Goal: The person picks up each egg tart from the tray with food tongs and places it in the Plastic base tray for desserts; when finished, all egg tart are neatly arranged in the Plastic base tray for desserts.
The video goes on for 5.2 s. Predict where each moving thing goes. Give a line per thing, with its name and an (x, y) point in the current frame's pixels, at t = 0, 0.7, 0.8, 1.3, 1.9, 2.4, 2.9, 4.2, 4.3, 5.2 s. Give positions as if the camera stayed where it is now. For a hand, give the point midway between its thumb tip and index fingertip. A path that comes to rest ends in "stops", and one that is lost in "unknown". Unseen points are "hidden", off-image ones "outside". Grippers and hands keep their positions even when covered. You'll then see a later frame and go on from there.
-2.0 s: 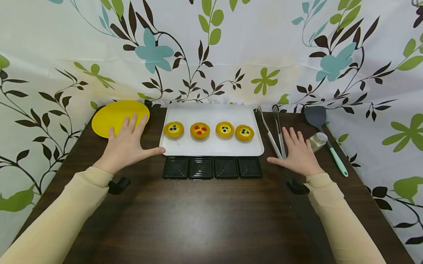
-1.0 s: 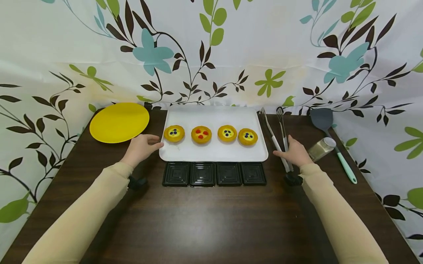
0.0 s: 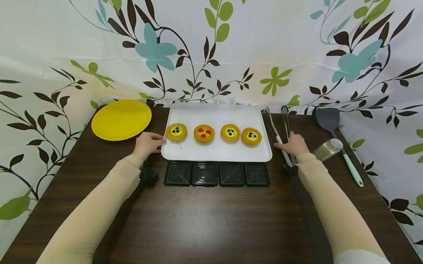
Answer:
metal food tongs: (285, 139) (289, 137) (290, 138) (292, 141) (290, 151) (286, 155) (280, 152) (282, 151) (283, 154) (296, 184)
blueberry egg tart: (252, 136) (252, 136) (252, 136) (252, 136) (252, 136) (252, 136) (252, 136) (254, 136) (255, 138) (261, 165)
right hand: (286, 138) (292, 140) (294, 141) (295, 143) (292, 154) (289, 158) (283, 156) (284, 156) (286, 158) (297, 188)

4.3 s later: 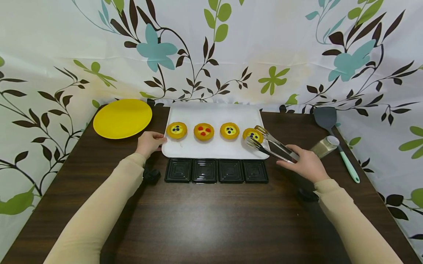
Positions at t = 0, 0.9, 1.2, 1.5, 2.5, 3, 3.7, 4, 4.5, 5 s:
metal food tongs: (281, 151) (293, 180) (294, 182) (293, 183) (292, 178) (281, 157) (265, 142) (262, 140) stops
blueberry egg tart: (253, 136) (259, 163) (259, 165) (258, 168) stops
right hand: (284, 155) (295, 184) (295, 186) (293, 187) (293, 181) (283, 161) (266, 144) (263, 142) stops

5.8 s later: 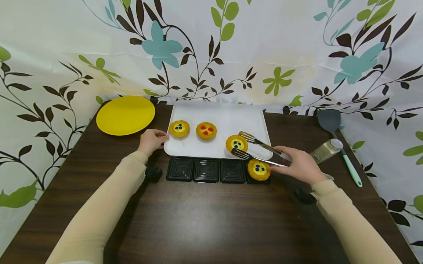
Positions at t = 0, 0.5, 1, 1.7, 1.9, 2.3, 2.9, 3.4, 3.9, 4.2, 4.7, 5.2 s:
metal food tongs: (274, 157) (274, 170) (275, 177) (275, 177) (275, 177) (275, 177) (274, 171) (262, 148) (247, 137) (245, 136) stops
blueberry egg tart: (237, 144) (235, 158) (233, 166) stops
right hand: (273, 160) (274, 173) (271, 179) (272, 180) (271, 180) (272, 180) (272, 174) (261, 152) (245, 139) (242, 137) stops

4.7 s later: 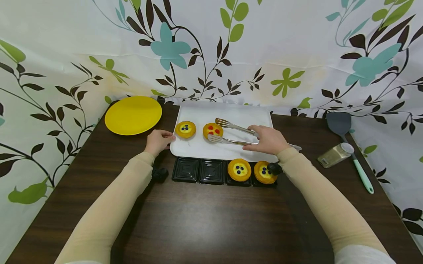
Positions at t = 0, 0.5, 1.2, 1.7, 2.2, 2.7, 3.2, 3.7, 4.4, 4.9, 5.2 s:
metal food tongs: (248, 137) (249, 139) (258, 151) (258, 161) (257, 170) (256, 173) (256, 173) (255, 174) (256, 174) (254, 170) (251, 158)
strawberry egg tart: (213, 132) (213, 133) (219, 143) (217, 152) (214, 163) (213, 167) stops
right hand: (245, 139) (246, 140) (255, 153) (255, 163) (254, 173) (253, 177) (253, 178) (253, 178) (253, 177) (251, 172) (248, 160)

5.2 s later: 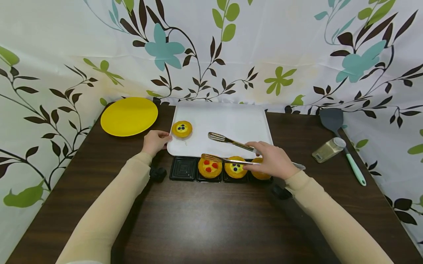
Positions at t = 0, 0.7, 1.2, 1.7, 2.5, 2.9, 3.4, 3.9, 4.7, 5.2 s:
metal food tongs: (246, 155) (227, 132) (220, 131) (216, 131) (215, 133) (218, 136) (223, 148) (223, 159) (224, 166) (224, 167)
blueberry egg tart: (182, 129) (182, 129) (182, 129) (182, 129) (182, 129) (182, 132) (182, 145) (181, 157) (181, 165) (182, 167)
right hand: (243, 157) (225, 134) (216, 132) (212, 133) (212, 134) (215, 138) (219, 151) (221, 162) (221, 170) (220, 171)

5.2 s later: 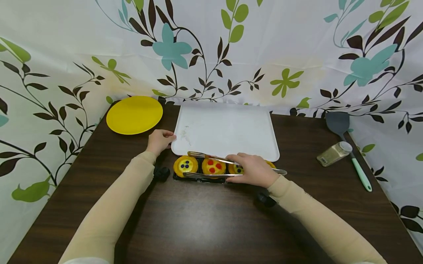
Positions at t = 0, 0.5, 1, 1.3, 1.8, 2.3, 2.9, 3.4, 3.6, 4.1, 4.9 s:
metal food tongs: (229, 168) (229, 168) (229, 168) (230, 165) (239, 157) (267, 140) (292, 141) (295, 139) stops
right hand: (225, 172) (225, 172) (225, 172) (227, 170) (237, 160) (271, 146) (295, 142) (297, 140) (297, 139) stops

